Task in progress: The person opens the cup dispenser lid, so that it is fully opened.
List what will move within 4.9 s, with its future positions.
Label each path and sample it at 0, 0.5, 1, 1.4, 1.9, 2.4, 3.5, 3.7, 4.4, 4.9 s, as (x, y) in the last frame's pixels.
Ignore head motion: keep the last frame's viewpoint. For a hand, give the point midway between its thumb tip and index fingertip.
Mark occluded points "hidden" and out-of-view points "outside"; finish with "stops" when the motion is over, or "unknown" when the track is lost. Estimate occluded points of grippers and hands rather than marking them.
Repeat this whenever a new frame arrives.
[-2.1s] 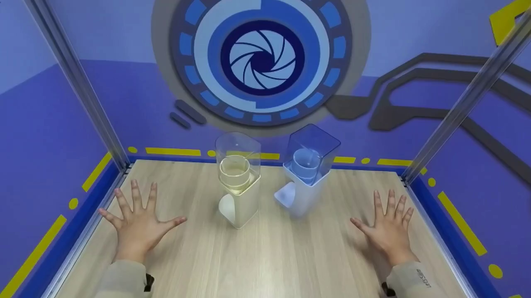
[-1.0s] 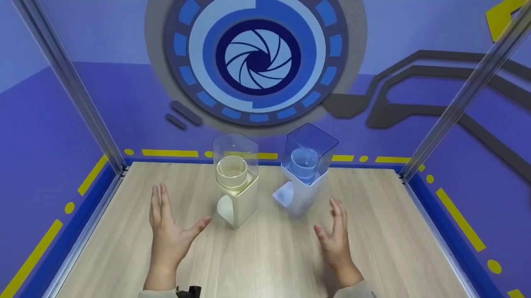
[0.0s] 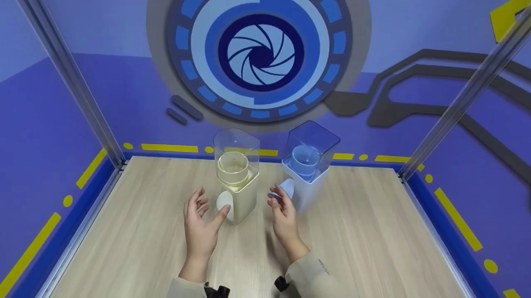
cream cup dispenser base: (239, 192) (239, 192) (239, 190) (239, 190) (242, 195) (248, 202) (247, 207) (246, 207) (245, 208) (246, 213)
clear plastic dispenser lid: (237, 154) (237, 154) (237, 155) (237, 155) (240, 159) (248, 166) (248, 172) (248, 172) (247, 173) (246, 179)
left hand: (220, 199) (235, 199) (237, 192) (238, 191) (239, 198) (242, 204) (234, 206) (241, 210) stops
right hand: (278, 194) (264, 180) (262, 176) (260, 177) (263, 183) (270, 195) (271, 211) (276, 194) (262, 189) (262, 195)

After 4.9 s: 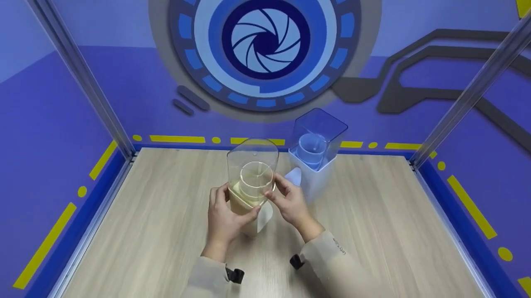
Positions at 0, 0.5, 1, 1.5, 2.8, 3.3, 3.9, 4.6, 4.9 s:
cream cup dispenser base: (253, 202) (260, 204) (261, 206) (261, 206) (260, 212) stops
clear plastic dispenser lid: (253, 168) (261, 172) (264, 176) (263, 177) (261, 183) stops
left hand: (250, 198) (253, 198) (252, 200) (252, 199) (259, 203) stops
right hand: (269, 184) (275, 196) (276, 204) (283, 182) (266, 180) stops

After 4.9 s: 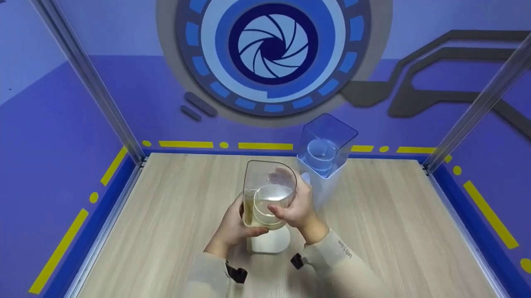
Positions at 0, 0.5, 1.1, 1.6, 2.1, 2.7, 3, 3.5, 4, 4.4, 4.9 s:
clear plastic dispenser lid: (270, 191) (270, 190) (270, 188) (270, 189) (271, 188) (271, 187) (270, 188) (278, 171) (279, 142) (271, 145) (265, 157)
right hand: (274, 189) (274, 186) (275, 184) (275, 186) (277, 187) (278, 185) (277, 185) (285, 170) (284, 143) (279, 149) (272, 157)

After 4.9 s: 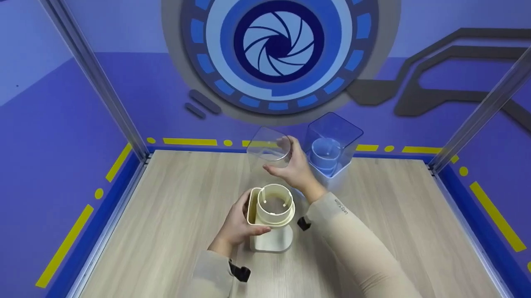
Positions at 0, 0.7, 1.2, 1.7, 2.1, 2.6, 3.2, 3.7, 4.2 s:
clear plastic dispenser lid: (269, 156) (267, 168) stops
left hand: (268, 211) (267, 210) (268, 210) (267, 209) (253, 198) (265, 202) (329, 219) (334, 200) (328, 182)
right hand: (276, 156) (273, 171) (276, 177) (286, 172) (290, 188) (327, 206) (366, 187) (362, 174) (355, 163)

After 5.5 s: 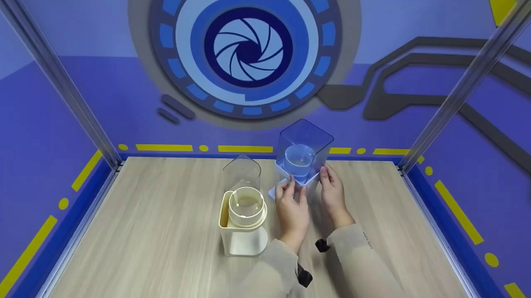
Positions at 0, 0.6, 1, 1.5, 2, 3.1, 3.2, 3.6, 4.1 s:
blue cup dispenser with translucent lid: (301, 166) (304, 179) (305, 181) (319, 184) (322, 185) (321, 186) (321, 186) (326, 189) (330, 194)
left hand: (301, 184) (304, 198) (304, 202) (304, 198) (305, 198) stops
right hand: (323, 167) (329, 179) (331, 183) (335, 200) (341, 202) unknown

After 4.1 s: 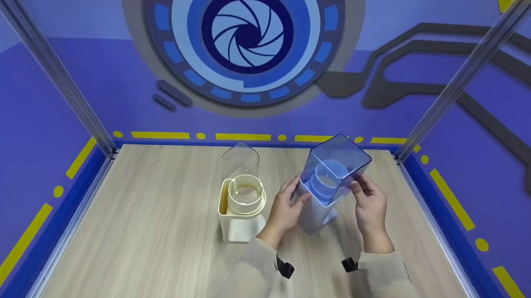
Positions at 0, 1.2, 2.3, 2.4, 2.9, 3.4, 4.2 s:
blue cup dispenser with translucent lid: (329, 182) (333, 185) (336, 196) stops
left hand: (308, 186) (319, 195) (326, 201) stops
right hand: (354, 177) (357, 161) (356, 178) stops

